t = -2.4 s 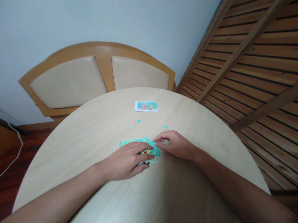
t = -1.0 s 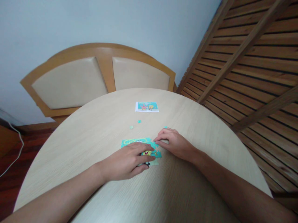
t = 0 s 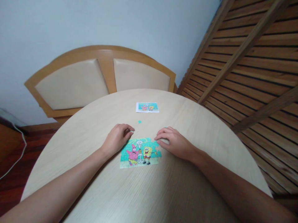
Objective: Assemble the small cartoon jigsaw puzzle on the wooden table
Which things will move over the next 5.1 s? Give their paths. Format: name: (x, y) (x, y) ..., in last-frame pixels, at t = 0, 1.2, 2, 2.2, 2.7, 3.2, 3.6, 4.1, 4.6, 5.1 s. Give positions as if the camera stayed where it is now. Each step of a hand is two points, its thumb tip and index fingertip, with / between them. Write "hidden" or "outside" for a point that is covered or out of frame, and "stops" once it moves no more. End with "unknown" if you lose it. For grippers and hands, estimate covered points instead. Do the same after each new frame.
SpongeBob jigsaw puzzle: (140, 152) (138, 147) (136, 144) (137, 144) (139, 147) (142, 152) (144, 155) stops
teal puzzle piece: (166, 128) (166, 128) (166, 128) (166, 128) (166, 128) (167, 130) (167, 131) (165, 130) (158, 141) (157, 141)
left hand: (132, 132)/(133, 131) (145, 149)/(147, 142) (143, 147)/(144, 139) (143, 147)/(144, 139) (145, 150)/(147, 142) (149, 160)/(153, 150) (148, 166)/(155, 152) stops
right hand: (157, 141)/(155, 142) (156, 141)/(153, 140) (155, 148)/(153, 146) (155, 148)/(152, 149) (170, 130)/(167, 128) (169, 131)/(167, 130) (168, 131)/(169, 130) (165, 132)/(164, 131) (157, 142)/(158, 142) (157, 142)/(157, 143)

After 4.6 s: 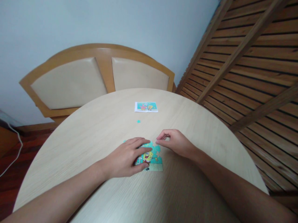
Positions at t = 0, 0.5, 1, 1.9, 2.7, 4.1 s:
SpongeBob jigsaw puzzle: (142, 155) (143, 155) (142, 155) (140, 149) (143, 155) (143, 155)
teal puzzle piece: hidden hidden hidden (165, 135) (156, 139) hidden
left hand: (147, 164)/(154, 152) (147, 164)/(154, 152) (147, 165)/(153, 152) (146, 158)/(150, 146) (148, 166)/(155, 152) (148, 165)/(155, 152)
right hand: (156, 141)/(157, 142) (156, 141)/(156, 142) (158, 138)/(157, 139) (165, 136)/(165, 135) (157, 139)/(154, 139) (155, 143)/(153, 143)

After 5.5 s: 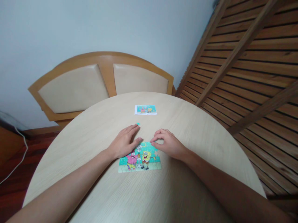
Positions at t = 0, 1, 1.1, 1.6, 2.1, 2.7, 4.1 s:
SpongeBob jigsaw puzzle: (139, 156) (138, 164) (139, 164) (140, 164) (143, 159) (142, 158) (139, 151)
teal puzzle piece: (138, 124) hidden hidden (130, 133) (136, 136) hidden hidden
left hand: (142, 138)/(140, 128) (139, 133)/(140, 130) (136, 133)/(137, 131) (130, 132)/(131, 132) (139, 137)/(139, 136) (146, 145)/(147, 141) (144, 159)/(151, 151)
right hand: (152, 143)/(150, 143) (152, 145)/(151, 145) (151, 148)/(151, 145) (152, 151)/(151, 146) (155, 143)/(154, 140) (151, 142)/(148, 142) (154, 145)/(153, 146)

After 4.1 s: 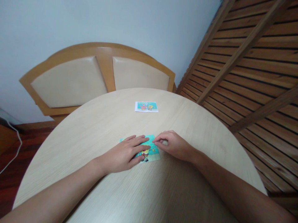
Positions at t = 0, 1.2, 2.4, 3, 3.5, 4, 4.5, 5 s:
SpongeBob jigsaw puzzle: (139, 149) (141, 147) (146, 141) (146, 141) (146, 142) (146, 141) stops
left hand: (145, 157)/(152, 149) (146, 156)/(150, 149) (140, 152)/(143, 140) (139, 147)/(141, 139) (139, 147)/(141, 139) (139, 146)/(141, 139) (140, 145)/(143, 138) (140, 149)/(143, 137)
right hand: (155, 143)/(153, 145) (152, 163)/(147, 145) (158, 142)/(153, 135) (158, 142)/(153, 134) (158, 142)/(154, 132) (158, 144)/(154, 133) (155, 150)/(151, 134) (156, 151)/(151, 135)

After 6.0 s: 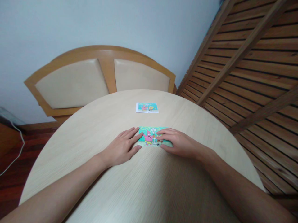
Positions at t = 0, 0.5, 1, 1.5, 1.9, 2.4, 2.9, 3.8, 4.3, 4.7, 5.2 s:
SpongeBob jigsaw puzzle: (154, 137) (164, 131) (176, 115) (174, 108) (175, 108) (175, 108) (174, 108) (149, 145) (149, 148) stops
left hand: (140, 147)/(144, 133) (141, 146)/(143, 133) (142, 145)/(144, 133) (141, 145)/(143, 133) (143, 141)/(144, 130) unknown
right hand: (161, 146)/(155, 141) (156, 153)/(154, 139) (163, 127)/(168, 119) (162, 121)/(166, 112) (154, 146)/(156, 129) (153, 145)/(155, 129) (162, 120)/(169, 111) (154, 161)/(153, 135) (154, 165)/(151, 134) (153, 154)/(152, 135) (151, 154)/(150, 136)

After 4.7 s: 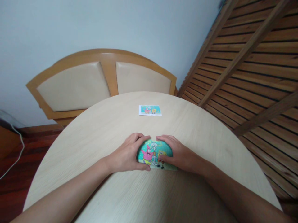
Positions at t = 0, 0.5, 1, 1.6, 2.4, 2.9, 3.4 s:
SpongeBob jigsaw puzzle: (155, 154) (155, 155) (156, 156) (156, 162) (151, 145) (151, 145) (151, 150)
left hand: (150, 171)/(152, 138) (151, 171)/(154, 137) (145, 148)/(148, 136) (149, 148)/(149, 138) (148, 143)/(145, 140) (147, 139)/(143, 136) (146, 138)/(147, 138)
right hand: (157, 158)/(155, 138) (155, 158)/(153, 139) (155, 158)/(152, 140) (155, 151)/(153, 146) (153, 159)/(154, 136) (159, 142)/(156, 146) (153, 160)/(151, 142)

